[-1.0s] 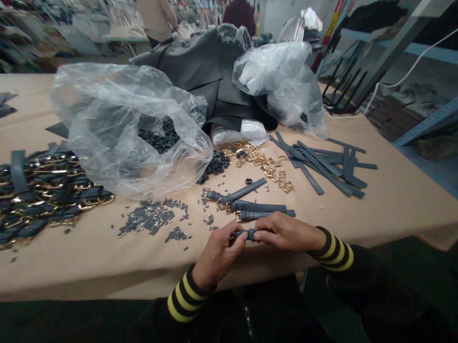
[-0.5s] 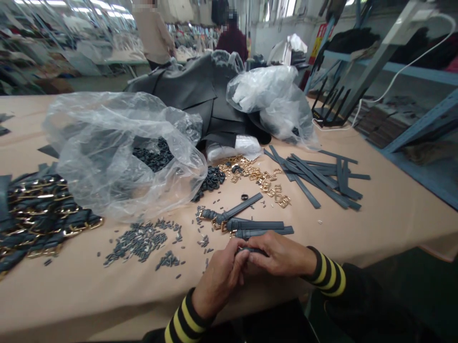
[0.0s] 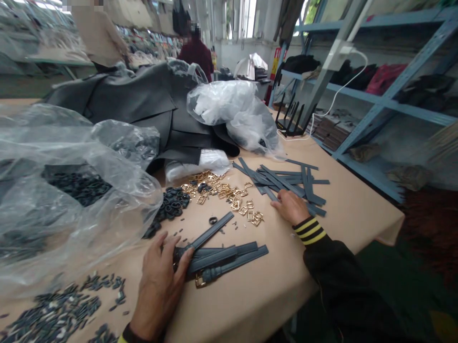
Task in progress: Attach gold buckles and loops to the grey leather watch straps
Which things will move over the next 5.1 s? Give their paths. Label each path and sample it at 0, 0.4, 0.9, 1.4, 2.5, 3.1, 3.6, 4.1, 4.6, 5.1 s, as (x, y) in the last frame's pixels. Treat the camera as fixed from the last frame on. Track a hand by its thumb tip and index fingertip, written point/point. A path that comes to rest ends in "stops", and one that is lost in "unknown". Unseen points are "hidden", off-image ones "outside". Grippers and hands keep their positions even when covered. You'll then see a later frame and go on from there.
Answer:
grey watch strap with gold buckle: (209, 257) (220, 267) stops
grey leather strap: (271, 194) (262, 213) (238, 280) (232, 319) hidden hidden (228, 298) (257, 271) (259, 292) (233, 319)
small dark leather loop: (213, 220) (213, 220) (213, 220) (213, 220) (213, 220) (213, 220) (213, 220) (213, 229) (214, 243) (212, 283)
left hand: (189, 251)/(181, 240) (202, 259)/(196, 243) (211, 304)/(215, 318) (204, 306)/(216, 314) (210, 322)/(215, 316) (219, 289)/(219, 287) (227, 284)/(224, 295) (216, 221)/(217, 222) (217, 247)/(217, 247) (212, 288)/(212, 280)
right hand: (274, 201)/(277, 199) (261, 218)/(259, 223) (234, 282)/(233, 292) (233, 302)/(223, 301) (210, 330)/(207, 330) (221, 297)/(216, 300) (229, 295)/(227, 297) (243, 252)/(243, 250) (240, 257)/(233, 271) (228, 300)/(238, 327)

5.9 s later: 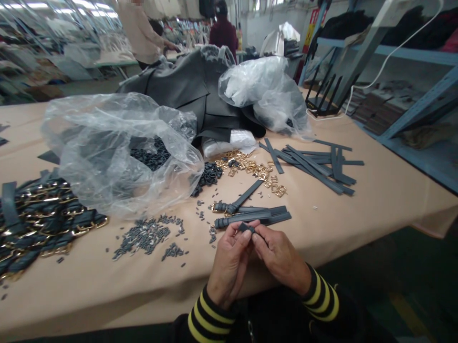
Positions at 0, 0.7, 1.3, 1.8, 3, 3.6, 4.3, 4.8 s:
grey leather strap: (256, 234) (254, 240) (273, 206) (270, 204) (263, 247) (257, 239) (262, 237) (260, 240)
gold buckle: hidden hidden hidden (243, 192) (251, 233) (250, 238) (252, 239) hidden
left hand: (250, 231)/(247, 225) (241, 226)/(244, 226) (232, 172)/(234, 173) (246, 194)/(244, 200) (252, 227)/(253, 232) (256, 232)/(253, 230) (252, 235)/(252, 236) (254, 241)/(251, 241)
right hand: (251, 236)/(248, 243) (249, 239)/(251, 248) (265, 198)/(267, 208) (263, 201)/(258, 203) (262, 247)/(257, 245) (255, 240)/(252, 239) (255, 239)/(255, 241) (249, 244)/(261, 238)

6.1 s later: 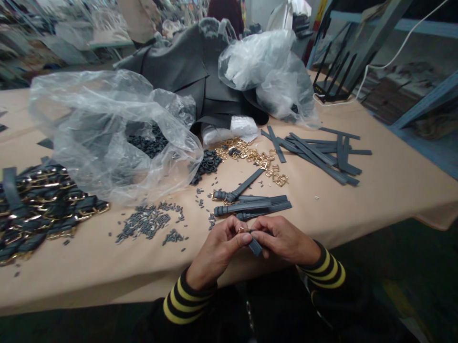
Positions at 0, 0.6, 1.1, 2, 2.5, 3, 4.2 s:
grey leather strap: (257, 238) (255, 222) (236, 207) (238, 204) (237, 203) (244, 195) (253, 195)
gold buckle: (242, 231) (232, 220) (216, 213) (215, 213) (215, 212) (218, 215) (225, 219)
small dark leather loop: hidden hidden hidden hidden (219, 162) (246, 207) (242, 218)
left hand: (251, 235)/(242, 235) (248, 222)/(246, 226) (229, 208)/(230, 219) (228, 206)/(229, 217) (226, 206)/(227, 216) (231, 209)/(233, 216) (235, 212)/(238, 215)
right hand: (250, 236)/(252, 242) (249, 227)/(250, 232) (214, 167)/(212, 170) (219, 171)/(220, 168) (223, 168)/(220, 169) (244, 209)/(247, 204) (241, 221)/(248, 216)

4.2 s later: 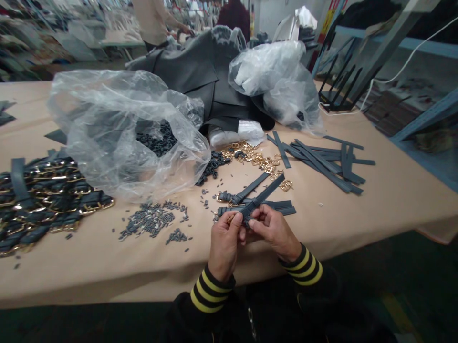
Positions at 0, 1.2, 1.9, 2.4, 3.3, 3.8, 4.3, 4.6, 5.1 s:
grey leather strap: (260, 198) (257, 206) (256, 204) (260, 208) (263, 236) (260, 236) (253, 197) (252, 186) (255, 196)
grey leather strap: (281, 150) (281, 150) (281, 150) (281, 150) (281, 150) (281, 150) (281, 150) (281, 145) (259, 172)
gold buckle: (232, 220) (237, 226) (237, 228) (237, 230) (238, 238) hidden hidden hidden hidden
small dark leather loop: (248, 220) (251, 220) (250, 228) (249, 225) (259, 237) hidden hidden hidden hidden
left hand: (242, 214)/(244, 218) (248, 224)/(250, 227) (245, 224)/(250, 227) (254, 231)/(251, 230) (256, 237)/(252, 241) (257, 244)/(256, 249) (244, 213)/(247, 205) (238, 198)/(240, 189) (241, 193)/(241, 186)
right hand: (248, 223)/(254, 219) (254, 221)/(254, 218) (250, 232)/(247, 230) (250, 231)/(253, 232) (266, 240)/(270, 249) (260, 241)/(270, 248) (245, 210)/(251, 217) (280, 156)/(280, 160) (267, 183)/(268, 189)

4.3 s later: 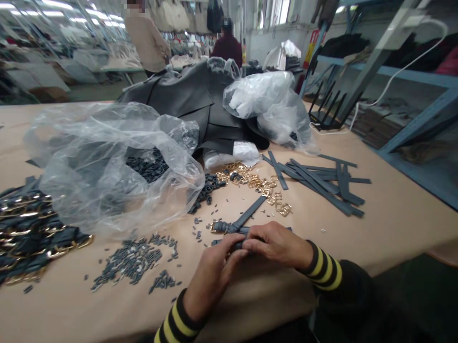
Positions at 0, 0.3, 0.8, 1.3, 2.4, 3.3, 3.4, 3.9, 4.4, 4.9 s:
grey leather strap: (250, 236) (248, 220) (254, 237) stops
grey leather strap: (278, 170) (277, 166) (256, 198) (263, 290) (268, 304) (242, 253) (243, 250) (269, 254) (274, 266) (269, 290)
small dark leather loop: hidden hidden hidden hidden hidden hidden hidden hidden (223, 214) (235, 258)
left hand: (241, 253)/(244, 241) (234, 230)/(236, 219) (237, 228)/(237, 217) (233, 251)/(235, 260) (237, 281)/(244, 270) (235, 254)/(242, 255) (236, 254)/(244, 257) (212, 200)/(212, 204) (224, 215)/(222, 215) (242, 259)/(236, 259)
right hand: (242, 248)/(249, 254) (276, 180)/(277, 184) (265, 215)/(267, 221) (253, 287)/(250, 291) (237, 284)/(238, 283) (244, 256)/(239, 251) (246, 252)/(240, 246) (255, 227)/(255, 230) (257, 235)/(254, 233) (248, 262)/(248, 261)

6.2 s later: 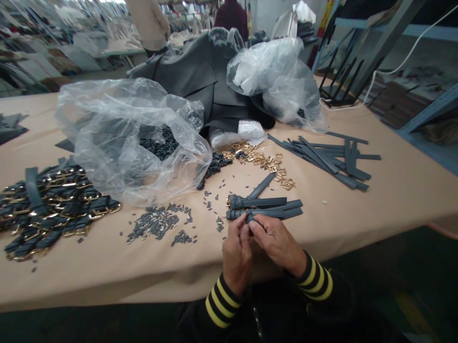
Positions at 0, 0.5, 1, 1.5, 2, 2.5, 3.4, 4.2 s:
grey leather strap: (252, 221) (250, 224) (253, 223) (285, 205) (287, 199) (272, 217) (273, 221) (266, 244)
gold buckle: hidden hidden hidden (255, 162) (247, 171) (248, 211) (252, 226) (245, 221)
left hand: (245, 227)/(245, 216) (246, 222)/(244, 221) (240, 214)/(243, 224) (256, 165)/(258, 168) (251, 169)/(250, 174) (255, 217)/(254, 217) (251, 229)/(254, 224) (243, 223)/(244, 220)
right hand: (251, 223)/(254, 237) (249, 226)/(250, 235) (247, 225)/(248, 230) (278, 191)/(275, 199) (276, 195)/(273, 199) (254, 217)/(254, 218) (258, 223)/(260, 228) (258, 237)/(249, 232)

